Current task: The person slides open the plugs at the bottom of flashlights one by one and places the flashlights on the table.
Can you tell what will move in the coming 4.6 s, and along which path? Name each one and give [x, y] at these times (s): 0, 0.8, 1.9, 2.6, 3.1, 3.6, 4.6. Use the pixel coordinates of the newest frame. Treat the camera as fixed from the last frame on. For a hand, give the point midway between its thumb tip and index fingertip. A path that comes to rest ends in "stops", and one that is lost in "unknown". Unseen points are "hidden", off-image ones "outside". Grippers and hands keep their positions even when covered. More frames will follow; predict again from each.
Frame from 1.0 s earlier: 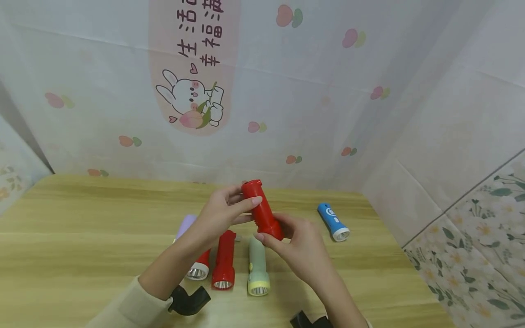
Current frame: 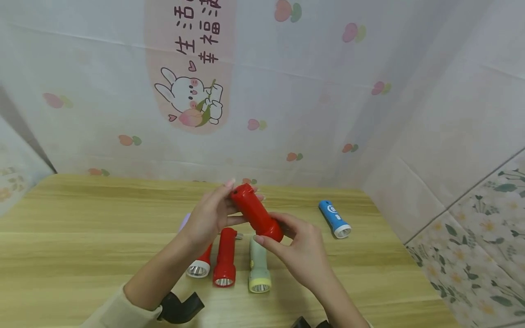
left hand: [249, 184] [254, 188] [257, 194] [259, 198] [260, 198] [259, 198] [257, 194]

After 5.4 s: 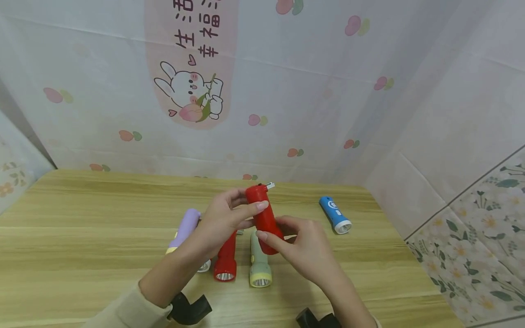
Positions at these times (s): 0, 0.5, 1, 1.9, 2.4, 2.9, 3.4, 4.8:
plain red flashlight: [265, 219] [270, 230] [268, 234] [286, 239] [287, 243] [288, 244] [286, 249] [275, 257]
left hand: [265, 199] [276, 211] [279, 217] [293, 228] [291, 233] [291, 233] [289, 236] [277, 238]
right hand: [264, 230] [269, 239] [274, 247] [288, 250] [289, 252] [291, 256] [290, 258] [276, 261]

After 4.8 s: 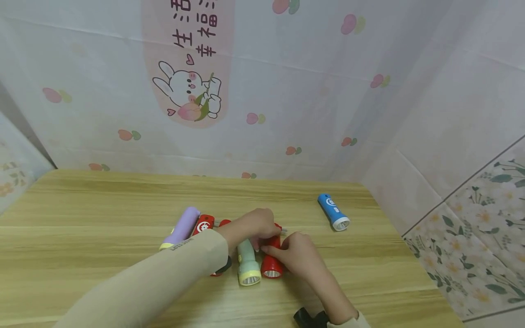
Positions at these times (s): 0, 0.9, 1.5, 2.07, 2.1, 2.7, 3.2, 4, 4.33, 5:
left hand: [276, 236] [276, 234] [276, 229] [289, 218] [290, 217] [308, 214] [317, 209] [327, 205] [327, 205] [331, 210]
right hand: [275, 257] [275, 257] [280, 256] [288, 248] [288, 247] [310, 223] [329, 219] [342, 215] [345, 212] [341, 223]

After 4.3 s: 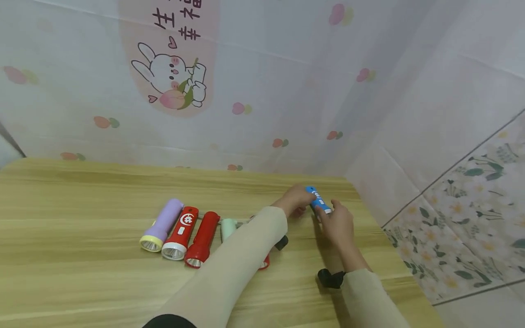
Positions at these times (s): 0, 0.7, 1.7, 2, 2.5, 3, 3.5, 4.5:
blue flashlight with white logo: [318, 203] [318, 206] [314, 207] [308, 204] [298, 198] [286, 193] [272, 199] [254, 216]
left hand: [312, 198] [316, 203] [314, 199] [308, 194] [302, 189] [292, 182] [280, 186] [260, 201]
right hand: [330, 204] [325, 215] [320, 218] [312, 215] [301, 207] [287, 207] [267, 213] [250, 226]

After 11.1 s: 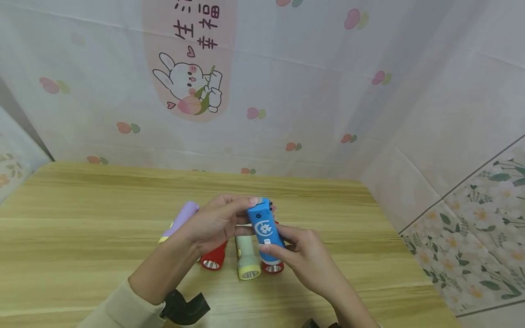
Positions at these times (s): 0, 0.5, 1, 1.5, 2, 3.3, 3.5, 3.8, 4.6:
right hand: [262, 240] [261, 240] [260, 241] [261, 240] [261, 239] [256, 246] stops

